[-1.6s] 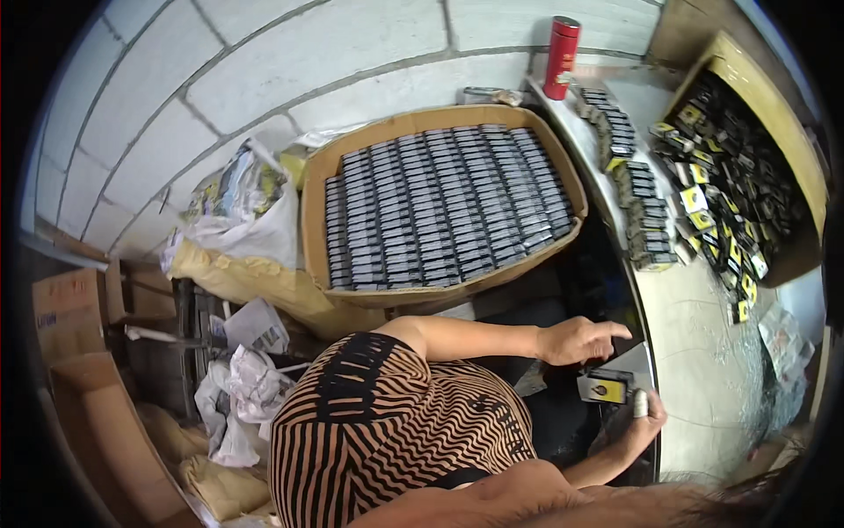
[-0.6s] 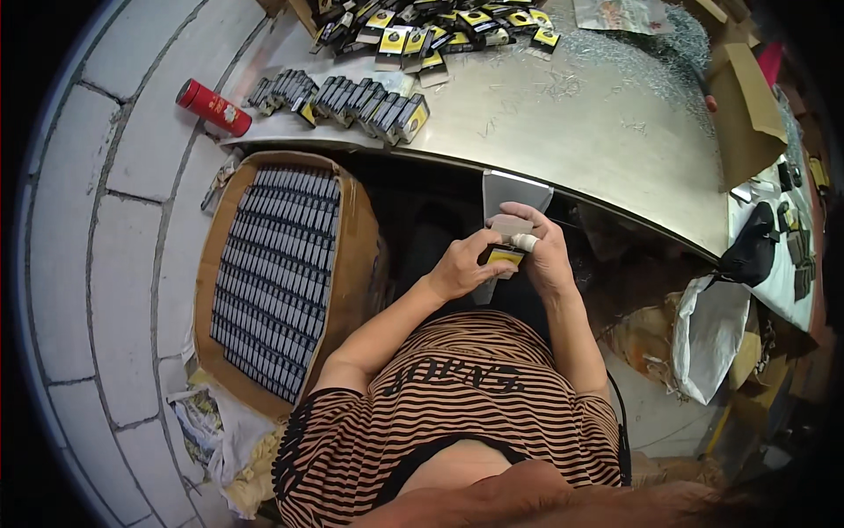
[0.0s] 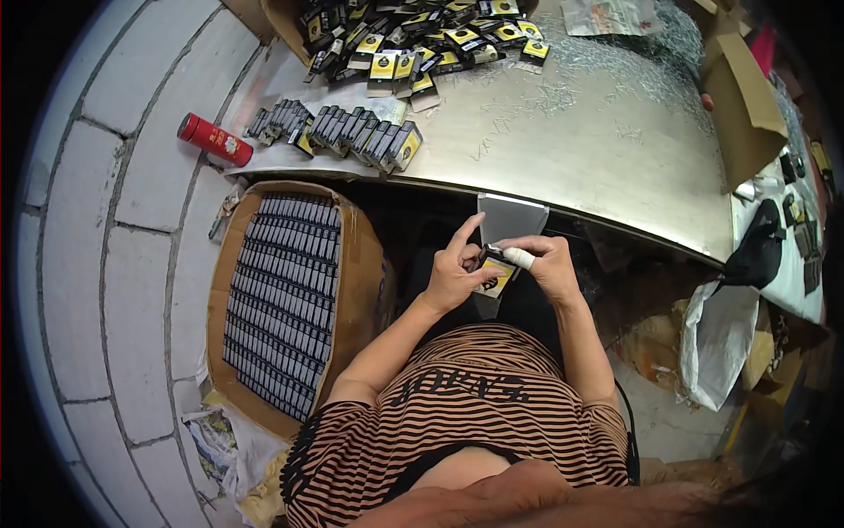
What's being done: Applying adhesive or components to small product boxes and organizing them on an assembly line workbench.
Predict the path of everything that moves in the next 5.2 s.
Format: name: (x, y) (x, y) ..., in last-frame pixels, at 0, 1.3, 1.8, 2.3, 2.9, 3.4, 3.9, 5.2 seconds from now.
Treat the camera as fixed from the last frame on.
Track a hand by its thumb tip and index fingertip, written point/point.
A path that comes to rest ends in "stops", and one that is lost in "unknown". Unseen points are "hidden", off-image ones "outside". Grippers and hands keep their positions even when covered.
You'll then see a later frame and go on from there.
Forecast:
small black and yellow box: (494, 273) hidden (418, 150) stops
small black and yellow box: hidden (451, 115) (498, 288) (491, 306) (489, 293) (482, 284) (482, 278) (437, 155)
small black and yellow box: (404, 73) (404, 73) (404, 73) (404, 73) (404, 73) (404, 73) (404, 73) (483, 227)
left hand: (500, 271)/(477, 216) (453, 126)/(450, 113) (497, 299)/(502, 288) (495, 306)/(500, 292) (499, 303)/(488, 269) (492, 281)/(472, 231) (494, 267)/(476, 218) (474, 217)/(483, 203)
right hand: (507, 252)/(501, 245) (543, 146)/(548, 123) (515, 193)/(514, 163) (549, 270)/(539, 252) (501, 266)/(488, 237) (496, 264)/(490, 253) (499, 257)/(491, 250) (552, 99)/(557, 83)

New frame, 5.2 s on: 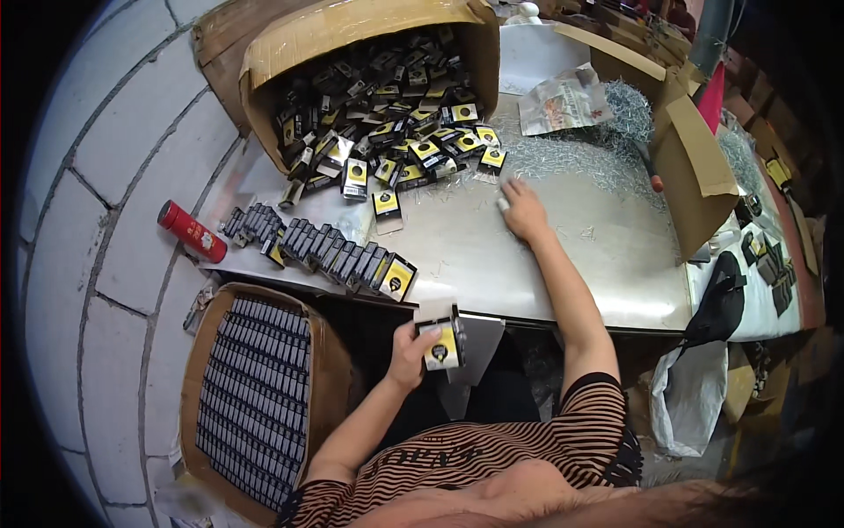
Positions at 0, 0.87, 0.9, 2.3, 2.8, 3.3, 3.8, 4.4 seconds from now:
small black and yellow box: (439, 343) (455, 394) (455, 393) (440, 408) (441, 396) (451, 373) (425, 328) (397, 276)
bunch of small metal pins: hidden hidden hidden hidden hidden hidden (508, 201) (521, 237)
left hand: (430, 333)/(438, 318) (459, 380)/(464, 375) (460, 379)/(466, 373) (451, 407)/(434, 381) (451, 391)/(432, 347) (456, 350)/(451, 330) (486, 211)/(477, 182) (472, 153)/(476, 152)
right hand: (502, 202)/(507, 185) (504, 262)/(504, 237) (496, 268)/(496, 243) (457, 386)/(441, 364) (456, 374)/(449, 365) (465, 352)/(452, 339) (511, 211)/(505, 195) (544, 253)/(524, 238)

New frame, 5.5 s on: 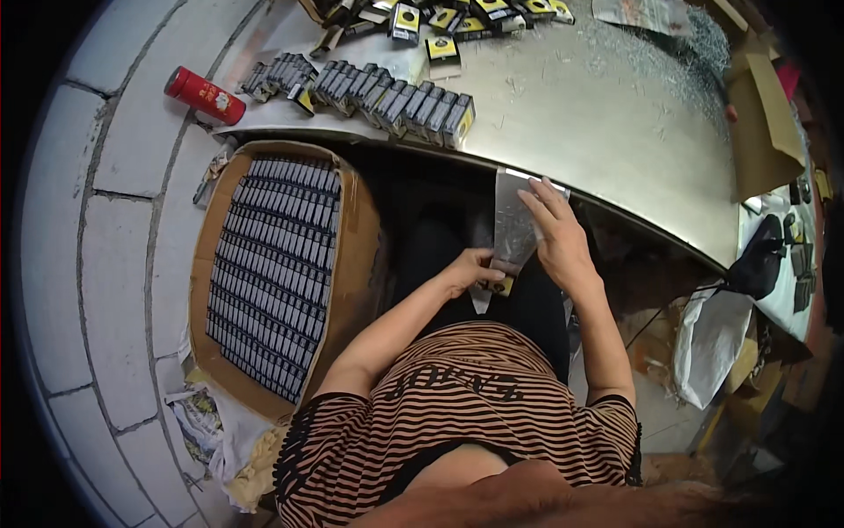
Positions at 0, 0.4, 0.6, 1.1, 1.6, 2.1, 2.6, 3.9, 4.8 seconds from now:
small black and yellow box: (500, 281) (486, 293) (476, 276) (476, 280) (485, 269) (481, 135) hidden (479, 127) (479, 127)
small black and yellow box: (442, 53) (442, 53) (442, 53) (442, 53) (442, 53) (442, 53) (464, 31) (501, 278) (506, 268)
bunch of small metal pins: hidden hidden hidden hidden hidden hidden (557, 60) (513, 236) hidden
left hand: (501, 278)/(507, 261) (486, 293)/(494, 277) (477, 279)/(483, 265) (484, 290)/(473, 257) (493, 264)/(476, 217) (493, 95)/(485, 75) (456, 33)/(471, 17) (498, 282)/(511, 259) (510, 280)/(502, 245)
right hand: (550, 229)/(528, 193) (506, 282)/(496, 268) (523, 271)/(520, 255) (500, 258)/(480, 219) (498, 248)/(491, 240) (542, 136)/(542, 111) (539, 81)/(536, 61) (545, 241)/(532, 206) (524, 244)/(506, 219)

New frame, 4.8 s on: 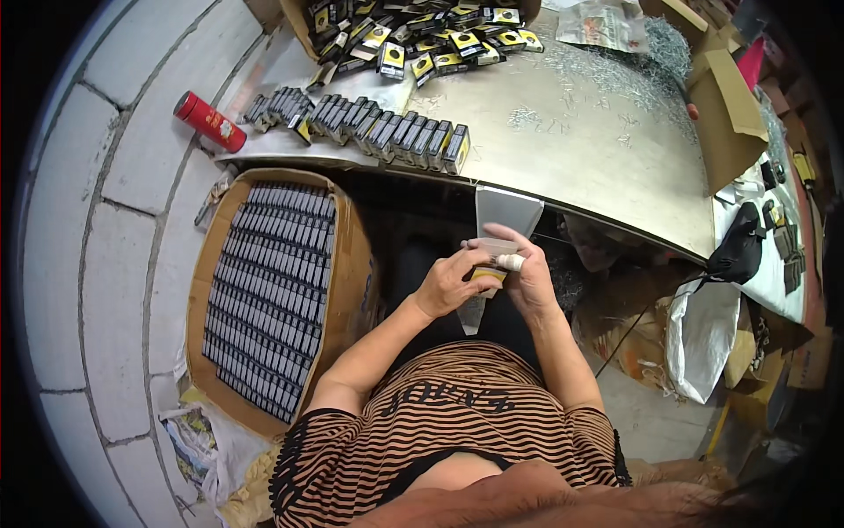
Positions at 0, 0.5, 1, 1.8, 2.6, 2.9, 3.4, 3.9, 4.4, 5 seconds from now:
small black and yellow box: (489, 272) (492, 266) (489, 159) hidden (478, 148) stops
small black and yellow box: hidden hidden hidden (457, 130) (485, 280) (491, 291) (482, 294) (483, 287) (488, 278) (519, 210)
bunch of small metal pins: hidden hidden hidden (566, 143) (509, 178) (496, 243) hidden hidden hidden hidden
left hand: (495, 285)/(484, 251) (501, 266)/(480, 210) (506, 133)/(490, 115) (451, 122)/(459, 112) (489, 288)/(493, 276) (483, 295)/(495, 272) (478, 299)/(483, 284) (490, 287)/(482, 251) (500, 273)/(484, 216) (526, 195)/(523, 170)
right hand: (504, 247)/(486, 227) (502, 238)/(497, 236) (536, 163)/(532, 140) (582, 149)/(585, 127) (504, 185)/(505, 153) (518, 237)/(505, 208) (508, 275)/(501, 264) (502, 260)/(485, 245) (504, 252)/(499, 245) (540, 197)/(535, 180)

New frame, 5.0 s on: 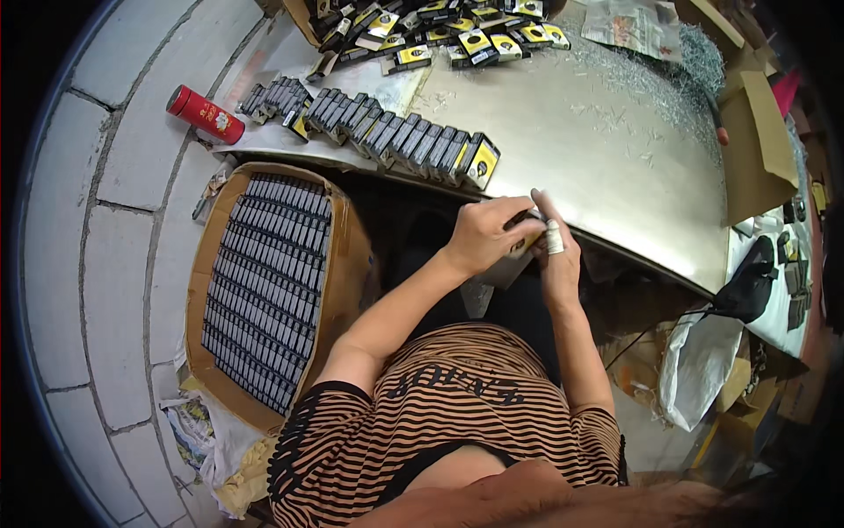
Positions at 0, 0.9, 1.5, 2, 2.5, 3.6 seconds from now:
small black and yellow box: (476, 45) (488, 41) (436, 247) (489, 300) (476, 312) (476, 303)
bunch of small metal pins: hidden (585, 125) (567, 170) (503, 241) hidden hidden
left hand: (533, 219)/(531, 193) (500, 37)/(476, 26) (436, 255)/(442, 223) (485, 305)/(495, 287) (484, 316)/(491, 299) (483, 301)/(474, 257)
right hand: (548, 222)/(544, 201) (571, 146)/(574, 117) (585, 155)/(588, 137) (518, 228)/(516, 190) (492, 306)/(482, 292) (493, 276)/(489, 268)

